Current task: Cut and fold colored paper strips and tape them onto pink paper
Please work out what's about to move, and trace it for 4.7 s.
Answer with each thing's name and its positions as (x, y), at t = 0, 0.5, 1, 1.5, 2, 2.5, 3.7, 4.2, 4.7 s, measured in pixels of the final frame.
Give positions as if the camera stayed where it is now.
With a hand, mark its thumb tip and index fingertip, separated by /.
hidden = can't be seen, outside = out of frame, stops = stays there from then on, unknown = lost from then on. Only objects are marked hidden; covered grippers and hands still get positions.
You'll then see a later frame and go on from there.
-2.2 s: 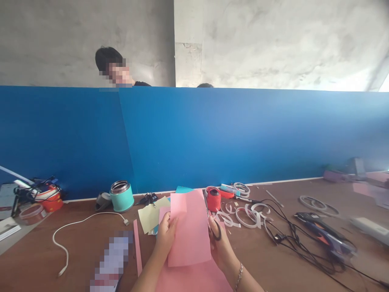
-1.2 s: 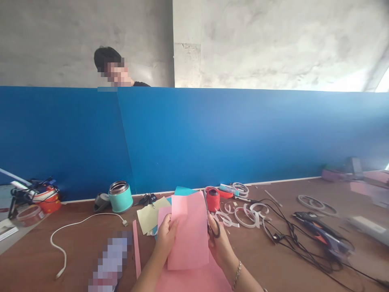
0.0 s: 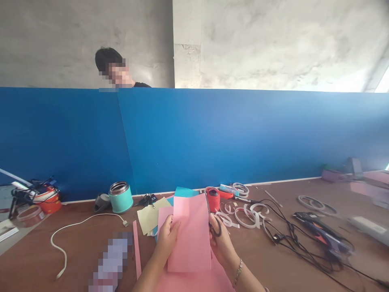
pink paper sheet: (190, 234) (189, 235) (180, 229) (172, 222) (174, 222) (180, 226) (187, 227) (185, 225) (184, 224)
black-handled scissors: (212, 218) (213, 218) (217, 228) (224, 226) (216, 227) (220, 225) stops
right hand: (209, 214)/(211, 224) (211, 213)/(211, 224) (221, 234)/(222, 228) (225, 232)/(224, 222) (218, 225)/(218, 224) (195, 243)/(203, 245) unknown

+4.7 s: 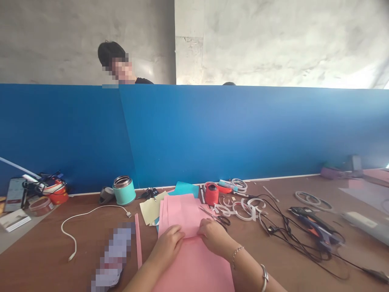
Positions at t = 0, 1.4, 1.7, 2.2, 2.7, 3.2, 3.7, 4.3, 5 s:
pink paper sheet: (184, 217) (184, 215) (185, 215) (184, 217) (187, 218) (189, 223) (193, 227) (193, 234) (190, 239)
black-handled scissors: (218, 217) (218, 217) (218, 217) (218, 217) (218, 217) (216, 218) (228, 221) (233, 229) (233, 229)
left hand: (181, 238)/(188, 240) (173, 239)/(172, 245) (172, 239)/(171, 245) (175, 245)/(176, 243) (169, 239)/(179, 234) (172, 236)/(171, 238) (167, 253)/(184, 242) (184, 253)/(190, 242) (151, 220)/(153, 222)
right hand: (203, 235)/(201, 242) (204, 233)/(205, 240) (204, 234)/(207, 240) (203, 232)/(209, 243) unknown

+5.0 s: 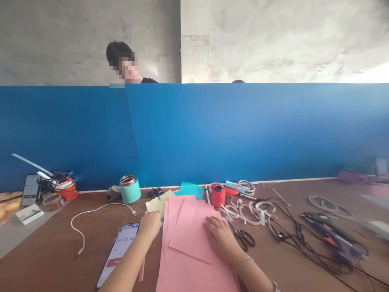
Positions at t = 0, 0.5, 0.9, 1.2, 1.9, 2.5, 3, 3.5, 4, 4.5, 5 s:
black-handled scissors: (239, 233) (239, 233) (239, 233) (239, 233) (239, 233) (237, 231) (222, 218) (202, 220) (211, 227) (223, 223) (223, 223)
pale yellow paper sheet: (154, 208) (158, 206) (187, 201) (207, 234) (199, 225) (185, 215) (186, 214) (184, 215) (180, 213) (184, 228) (189, 227)
left hand: (156, 219)/(158, 222) (152, 213)/(154, 215) (177, 214)/(183, 209) (187, 228)/(192, 227) (181, 219)/(183, 213) (181, 224)/(179, 217) (177, 218)/(173, 207) (180, 220)/(179, 215) (174, 217)/(174, 209) (176, 219)/(180, 206) (180, 244)/(182, 250)
right hand: (210, 231)/(202, 226) (210, 231)/(202, 226) (209, 221)/(201, 219) (220, 215)/(214, 217) (214, 219)/(211, 222) (246, 240)/(237, 232) (224, 223)/(218, 212) (198, 224)/(199, 216) (216, 230)/(216, 229) (208, 234)/(196, 227) (207, 240)/(205, 245)

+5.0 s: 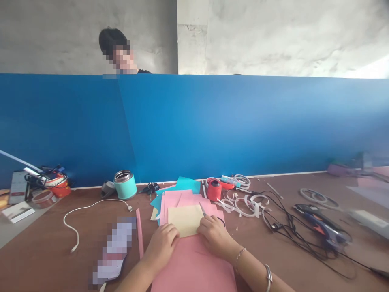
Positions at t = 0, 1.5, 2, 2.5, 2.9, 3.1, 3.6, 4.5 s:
left hand: (177, 237)/(179, 243) (170, 234)/(169, 239) (170, 232)/(168, 239) (170, 232)/(168, 239) (168, 233)/(169, 236) (170, 234)/(182, 228) (182, 237)/(186, 235) (157, 240)/(170, 238)
right hand: (204, 232)/(201, 237) (206, 228)/(207, 234) (208, 230)/(207, 234) (208, 230)/(207, 234) (209, 230)/(205, 231) (208, 233)/(195, 224) (200, 236)/(187, 237) (215, 231)/(204, 228)

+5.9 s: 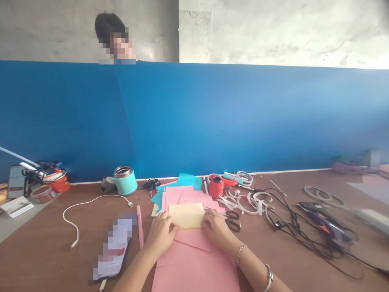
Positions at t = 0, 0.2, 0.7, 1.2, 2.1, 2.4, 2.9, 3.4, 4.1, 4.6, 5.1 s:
left hand: (176, 225)/(175, 230) (175, 225)/(173, 230) (174, 225)/(180, 223) (183, 228)/(188, 230) (165, 232)/(170, 239) (176, 226)/(179, 234) (175, 227)/(178, 235) (172, 223)/(173, 227) (184, 225)/(188, 228) (164, 231)/(175, 232) (162, 232)/(171, 236)
right hand: (207, 222)/(206, 229) (207, 222)/(207, 228) (206, 223)/(201, 221) (199, 228)/(191, 229) (201, 224)/(202, 231) (203, 224)/(201, 228) (205, 224)/(203, 228) (207, 221)/(207, 225) (198, 224)/(190, 226) (215, 223)/(201, 223) (215, 222)/(205, 219)

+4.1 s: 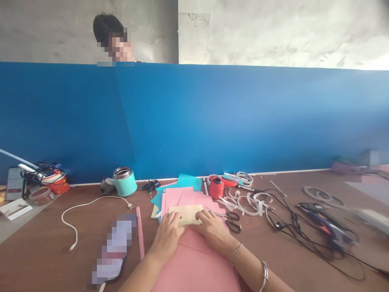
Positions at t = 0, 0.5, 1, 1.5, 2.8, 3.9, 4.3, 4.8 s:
left hand: (183, 226)/(188, 229) (164, 232)/(175, 233) (162, 233)/(171, 237) (164, 226)/(173, 220) (174, 225)/(173, 230) (166, 230)/(176, 233) (166, 228)/(174, 236) (175, 229)/(178, 237)
right hand: (198, 225)/(190, 227) (215, 224)/(201, 224) (215, 223)/(205, 220) (207, 223)/(207, 229) (211, 223)/(211, 227) (218, 224)/(207, 225) (207, 223)/(205, 226) (209, 224)/(209, 230)

